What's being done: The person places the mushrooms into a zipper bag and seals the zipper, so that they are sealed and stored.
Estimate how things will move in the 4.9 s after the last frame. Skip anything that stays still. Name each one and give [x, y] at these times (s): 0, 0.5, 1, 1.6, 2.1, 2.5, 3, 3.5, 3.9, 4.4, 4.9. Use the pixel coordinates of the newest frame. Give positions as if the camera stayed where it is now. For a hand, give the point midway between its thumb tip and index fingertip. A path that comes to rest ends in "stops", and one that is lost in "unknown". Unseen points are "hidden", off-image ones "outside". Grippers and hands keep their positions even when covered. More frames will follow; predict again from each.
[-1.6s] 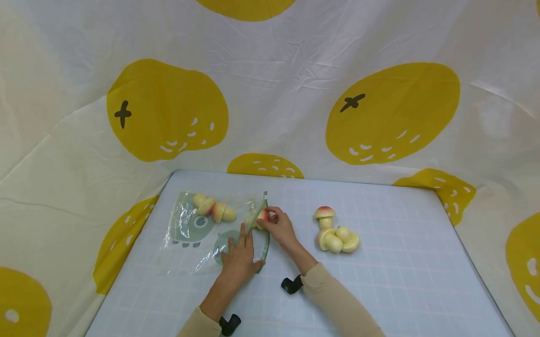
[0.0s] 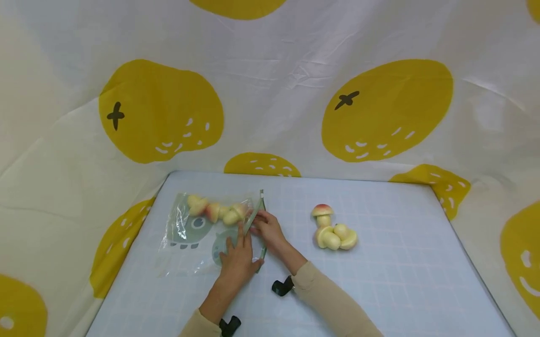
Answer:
right hand: [250, 219] [248, 219] [258, 222] [279, 223] [298, 223] [317, 222] [339, 221] [355, 221] [359, 222] [350, 234] [349, 237]

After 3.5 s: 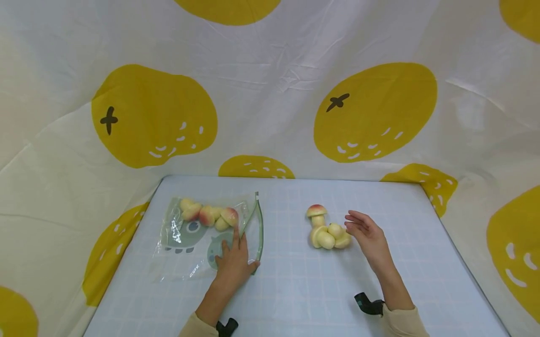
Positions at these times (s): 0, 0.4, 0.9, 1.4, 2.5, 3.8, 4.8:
toy mushroom with red-tipped cap: [340, 236] [340, 236] [340, 236] [340, 235] [341, 233] [336, 222] [300, 215]
right hand: [349, 220] [353, 221] [344, 233] [343, 236] [344, 235] [340, 224] [303, 217]

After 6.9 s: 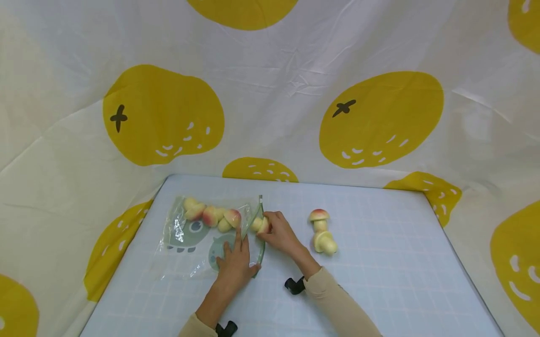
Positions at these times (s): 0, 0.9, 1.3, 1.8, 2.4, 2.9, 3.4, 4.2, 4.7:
toy mushroom with red-tipped cap: [261, 225] [248, 216] [244, 216] [232, 214] [226, 215] stops
right hand: [259, 226] [255, 222] [253, 221] [246, 223] [246, 223] [262, 222] [278, 223] [322, 225] [338, 227]

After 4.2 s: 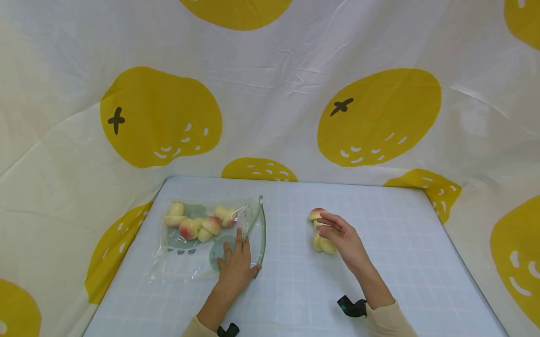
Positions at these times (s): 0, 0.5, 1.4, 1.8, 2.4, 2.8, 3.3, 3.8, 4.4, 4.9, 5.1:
toy mushroom with red-tipped cap: [323, 242] [323, 242] [323, 241] [323, 241] [308, 246] [308, 246] [308, 246] [297, 247] stops
right hand: [321, 224] [337, 226] [331, 239] [328, 241] [332, 238] [325, 243] [312, 243] [302, 241] [297, 241] [298, 239] [297, 236]

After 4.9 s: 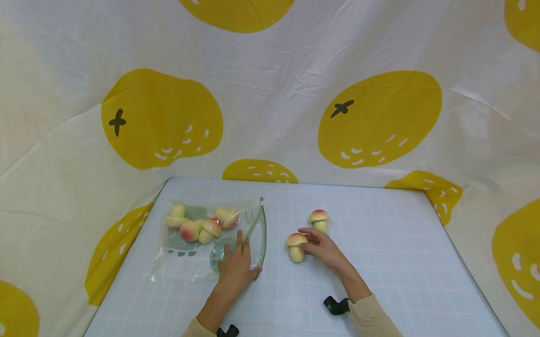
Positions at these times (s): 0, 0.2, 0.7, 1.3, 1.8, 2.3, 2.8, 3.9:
toy mushroom with red-tipped cap: [296, 247] [295, 245] [282, 234] [265, 229] [259, 229] [248, 221] [233, 217] [228, 222]
right hand: [299, 240] [298, 237] [284, 228] [266, 224] [258, 223] [255, 222] [246, 223] [257, 227]

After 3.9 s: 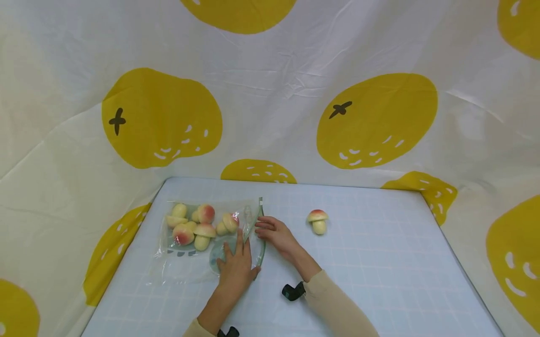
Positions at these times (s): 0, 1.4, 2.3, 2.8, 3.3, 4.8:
toy mushroom with red-tipped cap: [317, 221] [317, 221] [317, 221] [318, 220] [314, 219] [266, 228]
right hand: [256, 227] [322, 214] [323, 212] [320, 214] [316, 214] [266, 223]

